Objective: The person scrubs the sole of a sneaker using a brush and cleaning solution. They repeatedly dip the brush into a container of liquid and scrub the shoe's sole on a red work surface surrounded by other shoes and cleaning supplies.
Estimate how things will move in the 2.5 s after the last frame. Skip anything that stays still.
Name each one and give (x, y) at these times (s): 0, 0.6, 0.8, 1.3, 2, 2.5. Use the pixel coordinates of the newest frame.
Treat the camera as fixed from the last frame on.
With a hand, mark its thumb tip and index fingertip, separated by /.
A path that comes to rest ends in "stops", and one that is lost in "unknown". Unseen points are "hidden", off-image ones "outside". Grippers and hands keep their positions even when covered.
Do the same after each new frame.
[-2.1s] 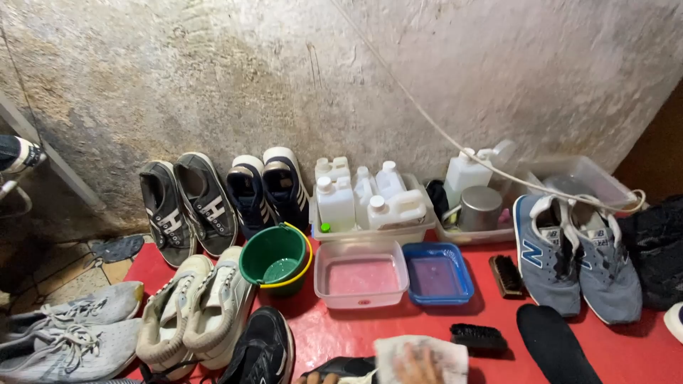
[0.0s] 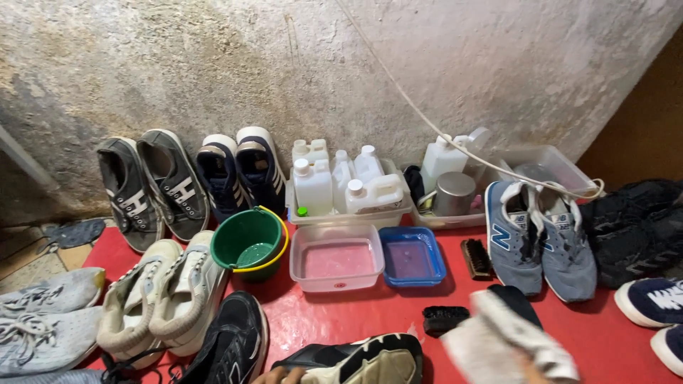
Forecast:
stained white cloth: (502, 343) (611, 351) stops
black scrub brush: (445, 319) (445, 319) (445, 319) (448, 320) (432, 262) (414, 249)
right hand: (474, 368)/(482, 350) (588, 347)/(610, 338) (524, 340)/(523, 328) (445, 318)/(466, 340) (427, 274)/(438, 249) (410, 260)/(413, 238)

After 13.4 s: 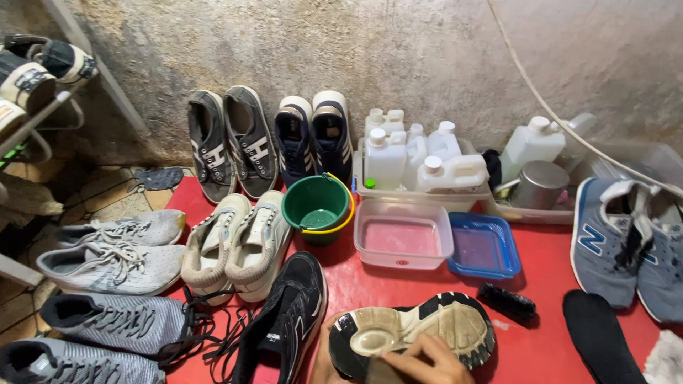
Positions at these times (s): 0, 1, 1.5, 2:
wooden brush with dark bristles: (384, 372) (518, 335) (510, 351) (407, 360)
left hand: (369, 366)/(352, 316) (338, 341)/(332, 322) (340, 346)/(335, 324) (347, 349)/(340, 327)
right hand: (389, 370)/(379, 353) (510, 338)/(521, 318) (495, 354)/(516, 330) (396, 367)/(412, 339)

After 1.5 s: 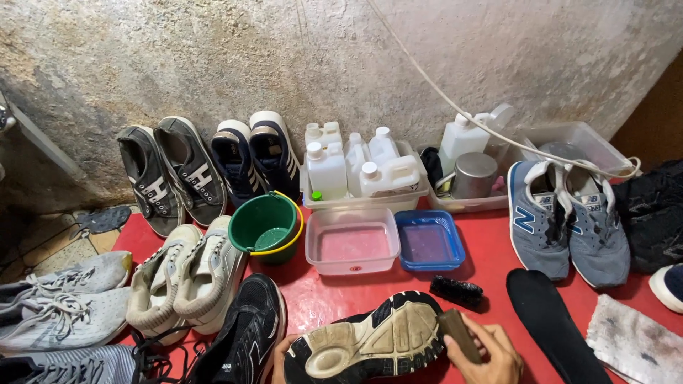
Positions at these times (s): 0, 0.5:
wooden brush with dark bristles: (459, 335) (361, 362)
right hand: (446, 340)/(463, 314) (352, 371)/(365, 341)

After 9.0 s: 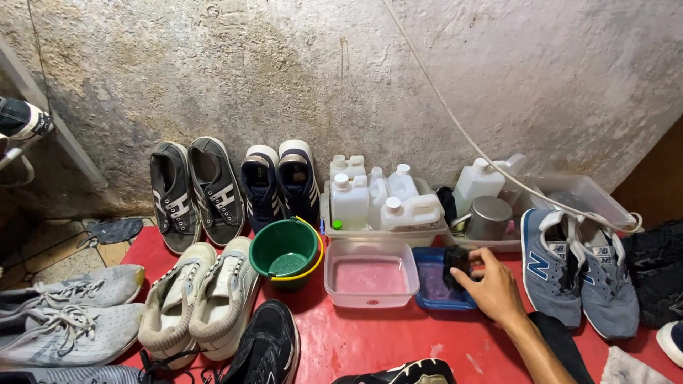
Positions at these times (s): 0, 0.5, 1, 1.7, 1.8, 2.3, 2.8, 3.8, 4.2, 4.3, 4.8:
black scrub brush: (457, 266) (468, 262) (470, 266) (431, 368) (429, 373) outside outside (449, 374) (427, 380) (431, 371) (419, 366)
black sneaker with beige sole: hidden hidden outside outside outside outside outside outside outside (375, 383) (372, 380)
right hand: (453, 272)/(467, 261) (467, 269)/(488, 267) (472, 274)/(491, 261) outside/(414, 357) outside/(411, 363) outside outside (427, 382)/(439, 363) outside/(410, 372) (410, 381)/(416, 359) outside/(397, 366)

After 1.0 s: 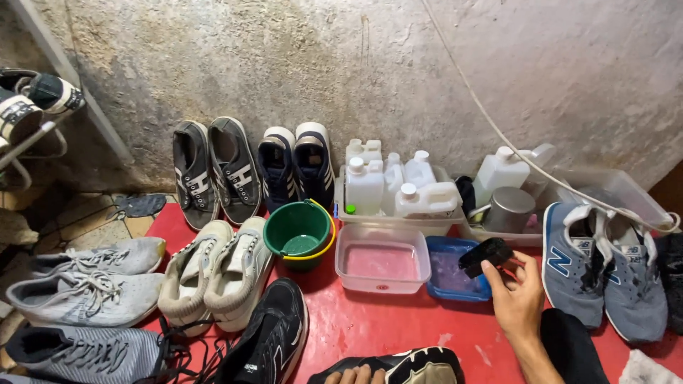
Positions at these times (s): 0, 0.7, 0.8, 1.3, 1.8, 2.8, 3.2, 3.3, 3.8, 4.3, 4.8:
black scrub brush: (485, 257) (436, 354) (434, 359) (427, 372) (425, 372) (454, 362) (431, 366) (436, 357) (424, 352) (429, 351) (434, 344)
black sneaker with beige sole: (395, 370) (385, 380) (382, 382) (375, 379) (378, 379) (383, 382) (378, 373) (379, 365) stops
left hand: (381, 372)/(380, 376) (370, 367)/(376, 356) (369, 368)/(374, 359) outside/(373, 357) (368, 375)/(375, 353) outside/(376, 360) outside/(373, 351) outside/(372, 348) stops
right hand: (486, 265)/(508, 253) (437, 371)/(419, 342) outside/(416, 348) outside/(408, 373) outside/(408, 374) (432, 368)/(445, 350) (408, 378)/(414, 356) (414, 365)/(421, 344) (398, 368)/(402, 349) (411, 352)/(415, 336) (411, 351)/(417, 334)

